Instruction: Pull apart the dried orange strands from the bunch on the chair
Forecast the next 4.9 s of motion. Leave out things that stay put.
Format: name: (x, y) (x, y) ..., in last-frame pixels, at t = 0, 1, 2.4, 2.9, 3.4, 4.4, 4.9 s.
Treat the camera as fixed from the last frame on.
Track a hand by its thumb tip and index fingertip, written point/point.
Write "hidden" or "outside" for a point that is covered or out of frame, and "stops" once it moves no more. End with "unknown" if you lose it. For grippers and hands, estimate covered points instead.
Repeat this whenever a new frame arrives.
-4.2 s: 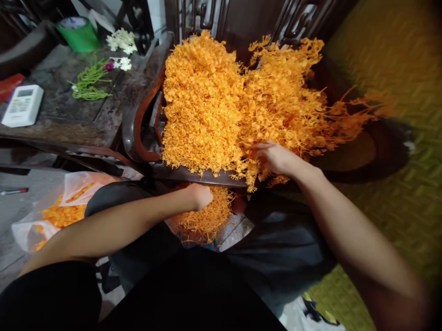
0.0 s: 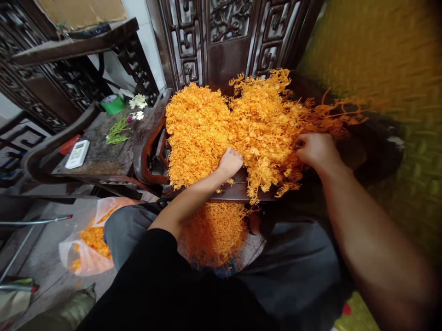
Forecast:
large bunch of branching orange strands: (269, 131) (267, 126) (262, 144) (271, 143) (267, 138) (256, 123) (256, 123)
branched orange sprig: hidden hidden hidden hidden outside (182, 177) (189, 188)
left hand: (238, 160)/(239, 160) (253, 155)/(255, 142) (312, 109)/(286, 87) (288, 135)/(281, 125) unknown

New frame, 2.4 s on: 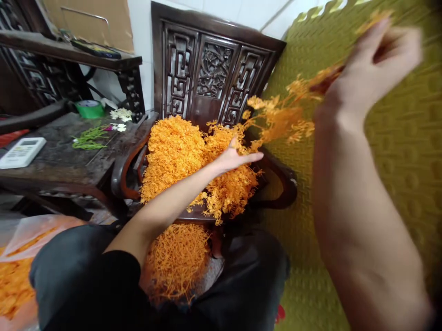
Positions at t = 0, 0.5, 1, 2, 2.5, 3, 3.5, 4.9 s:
large bunch of branching orange strands: (229, 173) (233, 173) (231, 169) (224, 157) stops
branched orange sprig: hidden hidden (306, 126) (168, 191) (172, 202) (171, 204) (166, 214) (167, 212)
left hand: (257, 156)/(244, 140) (243, 170)/(239, 162) unknown

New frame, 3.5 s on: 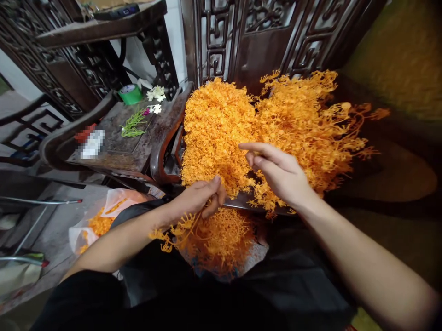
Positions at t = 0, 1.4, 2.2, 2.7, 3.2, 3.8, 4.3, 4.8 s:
branched orange sprig: (204, 213) (205, 211) (208, 225) (217, 203) (227, 204) (225, 202) (224, 192) (246, 190)
left hand: (222, 175)/(221, 204) (218, 177)/(214, 211) (242, 209)/(215, 228) (209, 150)/(227, 167) (228, 160)/(237, 151) (202, 147)/(220, 149) (201, 148)/(219, 158) (205, 147)/(214, 162)
right hand: (253, 156)/(242, 147) (227, 181)/(232, 199) (221, 178)/(213, 179) (273, 135)/(277, 138) (226, 180)/(220, 179) (266, 156)/(276, 151) (232, 193)/(231, 179) (268, 157)/(271, 167)

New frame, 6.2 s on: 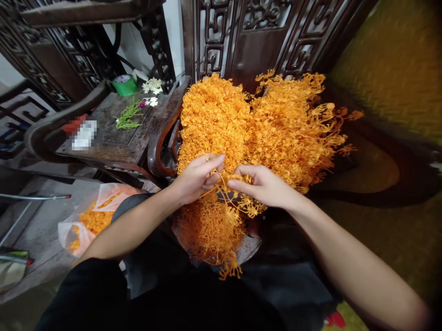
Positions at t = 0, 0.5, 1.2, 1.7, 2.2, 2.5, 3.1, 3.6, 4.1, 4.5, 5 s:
branched orange sprig: (231, 202) (236, 187) (228, 184) (216, 187) (212, 172) (212, 172) (205, 178) (189, 164) (209, 172) (191, 153) (197, 194)
left hand: (229, 156)/(221, 169) (235, 182)/(230, 179) (218, 180)/(211, 186) (213, 174)/(208, 180) (210, 145)/(201, 152) (212, 144)/(204, 151) (210, 158)/(209, 164) (187, 133)/(184, 142) (210, 150)/(207, 156) (197, 123)/(190, 135) (193, 128)/(195, 143)
right hand: (229, 183)/(238, 186) (230, 166)/(227, 163) (267, 148)/(263, 158) (224, 184)/(227, 184) (266, 145)/(267, 153) (242, 162)/(245, 164) (210, 180)/(213, 184) (235, 180)/(222, 179) (216, 191)/(226, 206) (236, 238)/(247, 260) (234, 166)/(226, 158)

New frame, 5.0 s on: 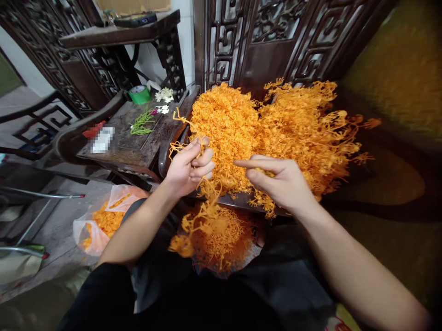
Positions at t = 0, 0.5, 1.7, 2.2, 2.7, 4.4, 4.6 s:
branched orange sprig: (206, 198) (211, 192) (236, 184) (226, 182) (222, 184) (220, 207) (219, 217)
left hand: (204, 135)/(205, 149) (201, 149)/(203, 150) (224, 191)/(237, 191) (229, 172)/(226, 164) (222, 170)/(224, 174) (222, 183)/(219, 189) (224, 173)/(218, 186)
right hand: (243, 171)/(235, 164) (215, 172)/(214, 178) (267, 139)/(269, 148) (239, 157)/(236, 172) (227, 165)/(223, 157) (242, 169)/(230, 149) (224, 193)/(219, 156)

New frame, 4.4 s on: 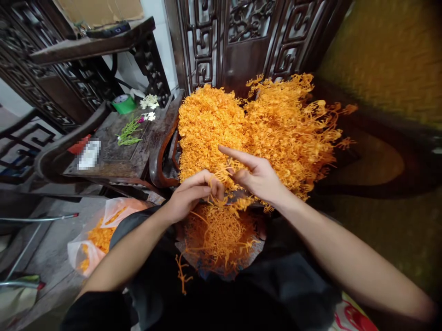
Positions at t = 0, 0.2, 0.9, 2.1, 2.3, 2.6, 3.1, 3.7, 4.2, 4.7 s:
branched orange sprig: (215, 211) (216, 223) (218, 211) (200, 183) (201, 179) (198, 180) (198, 181) (228, 176) (213, 196) (214, 178)
left hand: (214, 187)/(213, 193) (215, 177)/(211, 189) (221, 165)/(213, 184) (169, 141)/(169, 156) (167, 139)/(170, 155) (156, 134)/(165, 154) (216, 208)/(209, 203) (224, 182)/(223, 164) (214, 159)/(216, 157) (214, 165)/(210, 163)
right hand: (232, 171)/(218, 151) (217, 197)/(209, 160) (242, 161)/(230, 156) (258, 140)/(261, 145) (245, 153)/(244, 145) (261, 148)/(253, 169) (222, 174)/(214, 179) (238, 160)/(230, 166) (223, 168)/(218, 155) (221, 175)/(216, 173)

